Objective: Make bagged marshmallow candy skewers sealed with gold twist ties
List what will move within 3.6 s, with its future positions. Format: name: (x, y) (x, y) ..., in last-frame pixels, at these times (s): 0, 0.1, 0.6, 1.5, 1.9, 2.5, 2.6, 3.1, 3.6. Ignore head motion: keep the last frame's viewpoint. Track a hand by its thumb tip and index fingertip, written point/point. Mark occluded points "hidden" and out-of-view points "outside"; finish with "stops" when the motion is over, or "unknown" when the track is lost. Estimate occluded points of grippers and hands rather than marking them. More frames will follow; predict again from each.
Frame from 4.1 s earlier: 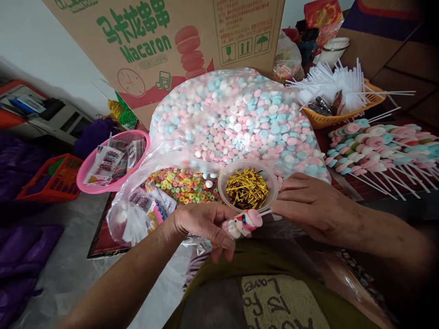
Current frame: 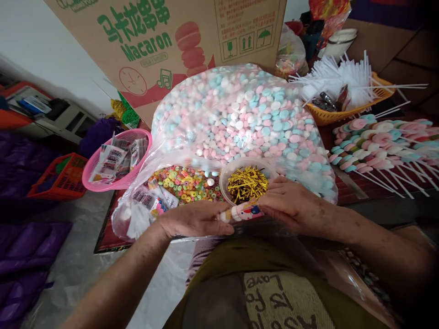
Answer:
pastel marshmallow skewer: (233, 214) (238, 216) (234, 207) (213, 246) (234, 216) (209, 219) (211, 221) (213, 218) (215, 218)
clear printed candy bag: (240, 213) (246, 215) (236, 210) (212, 251) (239, 216) (209, 221) (210, 222) (212, 220) (215, 220)
left hand: (238, 232)/(243, 216) (242, 227)/(244, 226) (245, 206)/(248, 214) (248, 242)/(232, 252) (231, 217)/(236, 219) (215, 199)/(213, 198) (215, 200)/(212, 199) (218, 197)/(216, 197) (222, 196)/(221, 196)
right hand: (262, 208)/(264, 217) (262, 208)/(259, 213) (255, 194)/(250, 184) (241, 232)/(236, 227) (242, 199)/(246, 214) (246, 180)/(245, 182) (242, 184)/(242, 186) (243, 183)/(242, 187) (230, 195)/(233, 203)

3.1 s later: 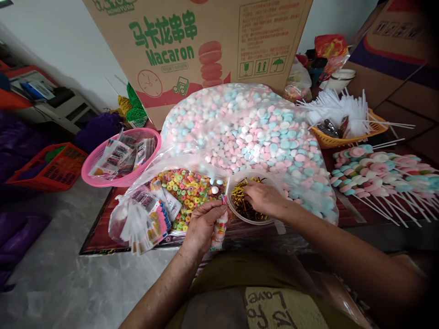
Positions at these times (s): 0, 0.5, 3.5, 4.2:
clear printed candy bag: hidden hidden (149, 217) (236, 222)
left hand: (228, 206)/(224, 206) (232, 205)/(230, 205) (150, 203)/(147, 201) (228, 223)/(214, 192)
right hand: (248, 194)/(247, 199) (241, 205)/(243, 214) (229, 244)/(227, 242) (238, 214)/(245, 227)

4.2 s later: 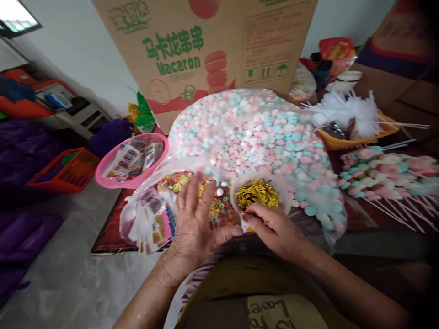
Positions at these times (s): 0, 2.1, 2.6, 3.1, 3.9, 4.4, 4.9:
pastel marshmallow skewer: hidden (280, 219) (281, 224) (284, 231) (281, 228) (273, 230) (267, 227)
clear printed candy bag: (241, 223) (256, 224) (255, 227) (257, 233) (260, 228) (258, 228) (252, 226)
left hand: (234, 224)/(219, 193) (265, 239)/(261, 225) (270, 249)/(257, 234) (277, 266)/(259, 246) (271, 235)/(253, 223) (272, 245)/(252, 219) (263, 248)/(257, 223)
right hand: (243, 216)/(251, 228) (326, 213)/(316, 218) (332, 218)/(318, 222) (342, 232)/(315, 227) (329, 231)/(324, 241) (322, 238)/(305, 241) (313, 228)/(310, 238)

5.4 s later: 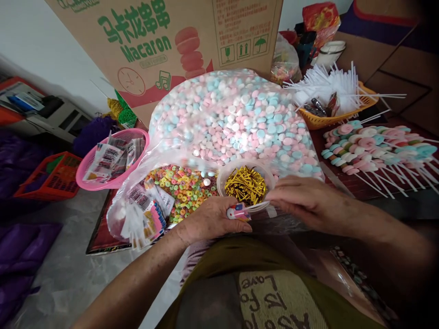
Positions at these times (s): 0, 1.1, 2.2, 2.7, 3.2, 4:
pastel marshmallow skewer: (237, 212) (224, 226) (227, 205) (209, 214) (225, 217) (219, 219)
clear printed candy bag: (237, 213) (224, 227) (226, 206) (209, 215) (225, 219) (219, 220)
gold twist tie: hidden hidden hidden (238, 174) (235, 183) (228, 191)
left hand: (256, 228)/(244, 221) (231, 202)/(232, 218) (224, 213)/(229, 216) (215, 193)/(218, 204) (229, 191)/(232, 197) (223, 191)/(228, 198)
right hand: (271, 202)/(268, 211) (233, 208)/(241, 219) (243, 183)/(247, 200) (241, 173)/(242, 179) (236, 167)/(237, 175) (243, 191)/(234, 196)

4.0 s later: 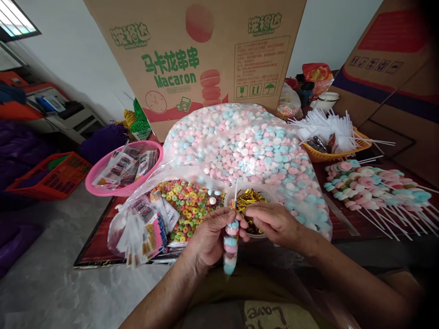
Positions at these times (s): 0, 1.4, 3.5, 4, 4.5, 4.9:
pastel marshmallow skewer: (231, 241) (220, 235) hidden hidden hidden hidden
clear printed candy bag: (231, 243) (220, 237) hidden hidden hidden hidden
gold twist tie: (240, 213) (227, 209) hidden hidden hidden hidden
clear printed candy bag: hidden hidden (143, 223) (174, 210) (243, 228) (259, 230)
left hand: (238, 213)/(240, 220) (228, 205)/(223, 205) (149, 222)/(142, 215) (176, 223)/(180, 215) (238, 231)/(243, 228) (260, 232)/(262, 226)
right hand: (256, 216)/(246, 219) (237, 210)/(236, 222) unknown

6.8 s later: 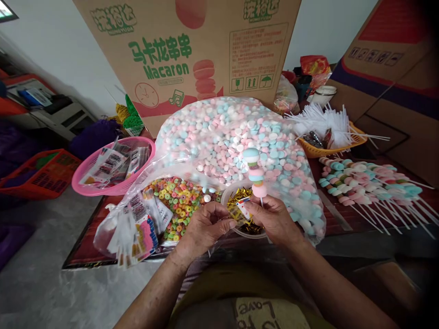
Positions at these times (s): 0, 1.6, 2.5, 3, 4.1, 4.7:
pastel marshmallow skewer: (256, 175) (280, 220) (247, 226) (245, 221) (255, 237) (246, 232)
clear printed candy bag: (239, 211) (245, 219) (238, 227) (225, 223) hidden (234, 233)
left hand: (238, 221)/(230, 219) (225, 222)/(229, 217) (249, 252)/(251, 202) (214, 221)/(212, 220) unknown
right hand: (244, 202)/(247, 209) (325, 223)/(302, 220) (275, 223)/(269, 231) (276, 221)/(280, 233) (295, 229)/(280, 228) (279, 235)/(264, 237)

